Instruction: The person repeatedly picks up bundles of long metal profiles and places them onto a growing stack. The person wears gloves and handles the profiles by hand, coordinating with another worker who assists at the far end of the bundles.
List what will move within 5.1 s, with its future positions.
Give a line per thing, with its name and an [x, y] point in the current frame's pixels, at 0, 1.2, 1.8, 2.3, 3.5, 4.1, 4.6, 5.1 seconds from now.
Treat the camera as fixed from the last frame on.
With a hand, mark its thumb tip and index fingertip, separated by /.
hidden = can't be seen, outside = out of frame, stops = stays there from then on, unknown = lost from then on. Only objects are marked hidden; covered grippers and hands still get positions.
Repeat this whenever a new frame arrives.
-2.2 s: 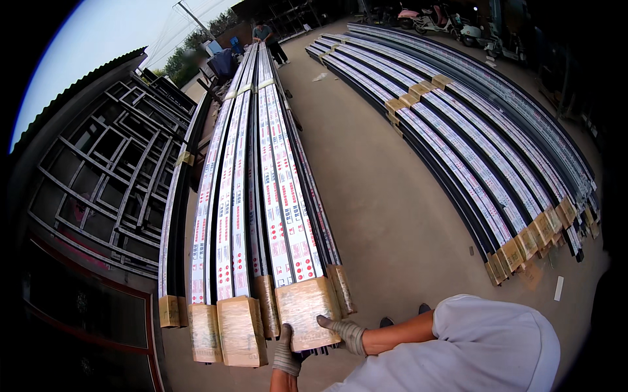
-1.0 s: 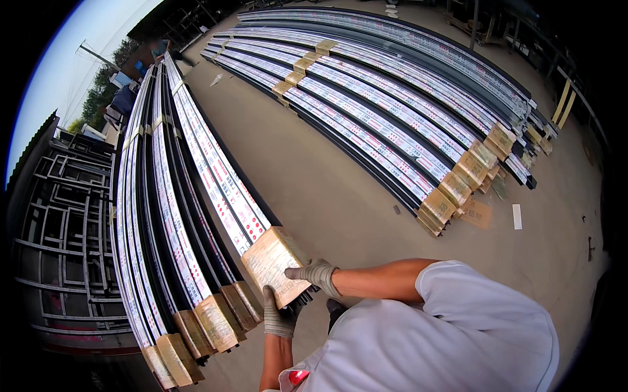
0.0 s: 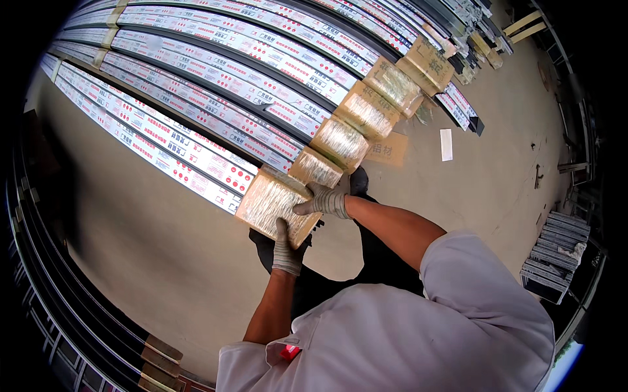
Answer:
long profile bundle with white film and taped ends: [167, 147] [197, 48] hidden hidden hidden hidden hidden hidden
wide profile bundle with white film and taped ends: [72, 362] [72, 362] [72, 362] [72, 362] [72, 362] [90, 372] [87, 368] [82, 366]
left hand: [279, 221]/[296, 216] [350, 166]/[348, 174] [205, 300]/[211, 299] [233, 339]/[241, 335] outside outside outside outside
right hand: [296, 212]/[304, 187] [398, 209]/[397, 207] [263, 257]/[271, 252] [262, 220]/[270, 218] outside/[144, 389] outside outside outside

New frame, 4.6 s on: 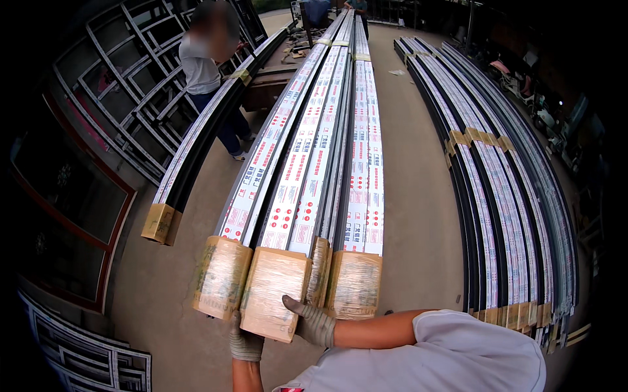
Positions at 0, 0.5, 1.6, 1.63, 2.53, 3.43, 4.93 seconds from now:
wide profile bundle with white film and taped ends: [304, 157] [308, 148] [332, 147] [341, 144] [467, 178] [502, 227] [504, 251]
left hand: [234, 314]/[249, 295] [233, 312]/[252, 292] [270, 314]/[281, 297] [279, 315]/[289, 298] [476, 293]/[466, 298] [507, 313]/[496, 320] [505, 319]/[494, 323]
right hand: [287, 298]/[276, 299] [277, 298]/[272, 298] [322, 299]/[310, 300] [333, 299]/[320, 299] [488, 291]/[478, 290] [510, 313]/[502, 314] [507, 320]/[501, 321]

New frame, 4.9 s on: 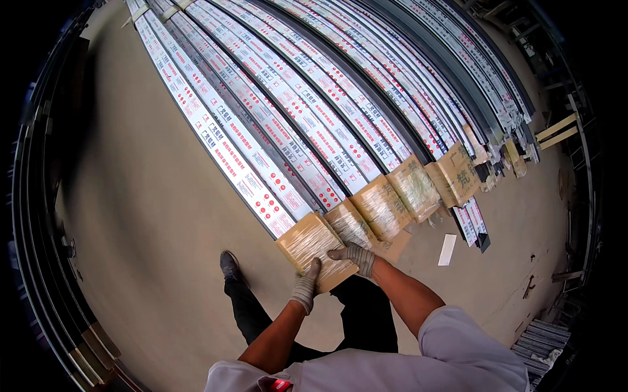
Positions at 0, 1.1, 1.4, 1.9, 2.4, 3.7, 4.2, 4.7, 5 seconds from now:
wide profile bundle with white film and taped ends: [226, 142] [251, 110] [274, 112] [326, 90] [320, 80] outside stops
left hand: [319, 260]/[314, 261] [350, 242]/[345, 246] [364, 227]/[364, 233] [423, 193]/[409, 213] [414, 189]/[406, 212] [242, 301]/[245, 311] [170, 341]/[180, 340] [180, 383]/[190, 381] [169, 390]/[177, 387]
right hand: [332, 253]/[331, 249] [363, 237]/[362, 234] [379, 223]/[373, 217] [452, 205]/[455, 191] [414, 219]/[403, 230] [403, 283]/[402, 290] [211, 302]/[219, 304] [189, 278]/[200, 279] [156, 279]/[164, 280]

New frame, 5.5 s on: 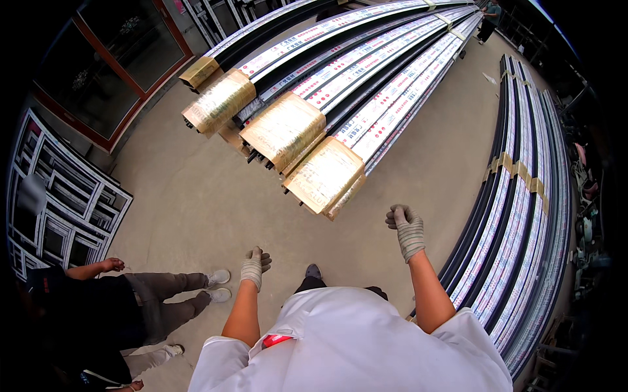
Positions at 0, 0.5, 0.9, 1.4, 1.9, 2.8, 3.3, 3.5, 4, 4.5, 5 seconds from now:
rounded gray profile bundle with white film and taped ends: [319, 34] [319, 34] [320, 54] [330, 68] [308, 59] [336, 36] [432, 77] [467, 114] [491, 179] [500, 239] [503, 296]
left hand: [257, 246]/[261, 250] [210, 220]/[218, 224] [194, 163]/[205, 169] [202, 111]/[217, 123] [216, 105]/[232, 121] [216, 92]/[236, 103] [308, 162]/[328, 166] [371, 208]/[376, 211] [430, 261]/[421, 272] [443, 303]/[429, 313] [463, 350]/[450, 351]
right hand: [399, 208]/[394, 210] [286, 93]/[286, 101] [279, 70]/[277, 86] [284, 71]/[284, 84] [235, 109]/[238, 127] [238, 98]/[237, 107] [347, 183]/[337, 179] [397, 223]/[379, 215] [439, 277]/[428, 274] [443, 314]/[434, 312] [461, 357]/[454, 351]

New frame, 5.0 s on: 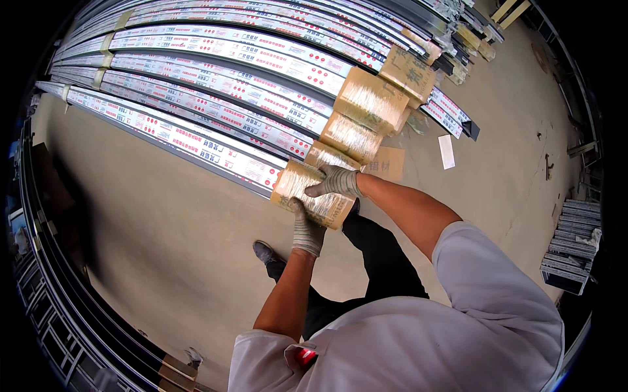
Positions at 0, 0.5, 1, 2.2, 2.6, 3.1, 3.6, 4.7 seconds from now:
rounded gray profile bundle with white film and taped ends: [177, 137] [244, 91] [213, 89] [160, 83] stops
left hand: [291, 202]/[312, 189] [352, 131]/[359, 145] [349, 136]/[354, 149] [208, 298]/[215, 295] [233, 323]/[241, 320] [210, 343]/[216, 336] [190, 390]/[189, 387] [195, 389]/[197, 377]
right hand: [308, 196]/[316, 170] [383, 154]/[385, 130] [396, 207]/[398, 208] [252, 266]/[264, 257] [237, 254]/[247, 249] [209, 267]/[218, 267] [181, 329]/[185, 325] [182, 377]/[190, 363]

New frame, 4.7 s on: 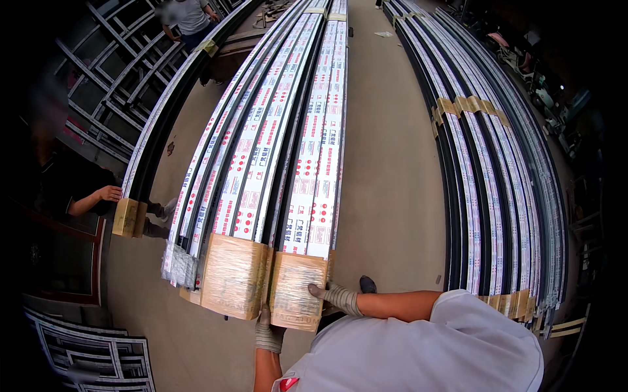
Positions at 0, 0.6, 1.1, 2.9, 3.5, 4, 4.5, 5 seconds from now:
flat profile bundle with white film and taped ends: [317, 162] [320, 142] [316, 139] [320, 141] [311, 139] [311, 159] [347, 185] [351, 142]
left hand: [264, 306]/[274, 297] [264, 298]/[281, 288] [262, 300]/[279, 289] [261, 299]/[272, 286] [256, 298]/[267, 284] [264, 309]/[274, 296] [305, 308]/[312, 305] [300, 300]/[312, 294]
right hand: [310, 287]/[313, 285] [304, 286]/[306, 279] [300, 288]/[305, 279] [316, 233]/[323, 231] [308, 230]/[310, 234] [318, 231]/[314, 236] [365, 233]/[358, 238] [363, 233]/[358, 235]

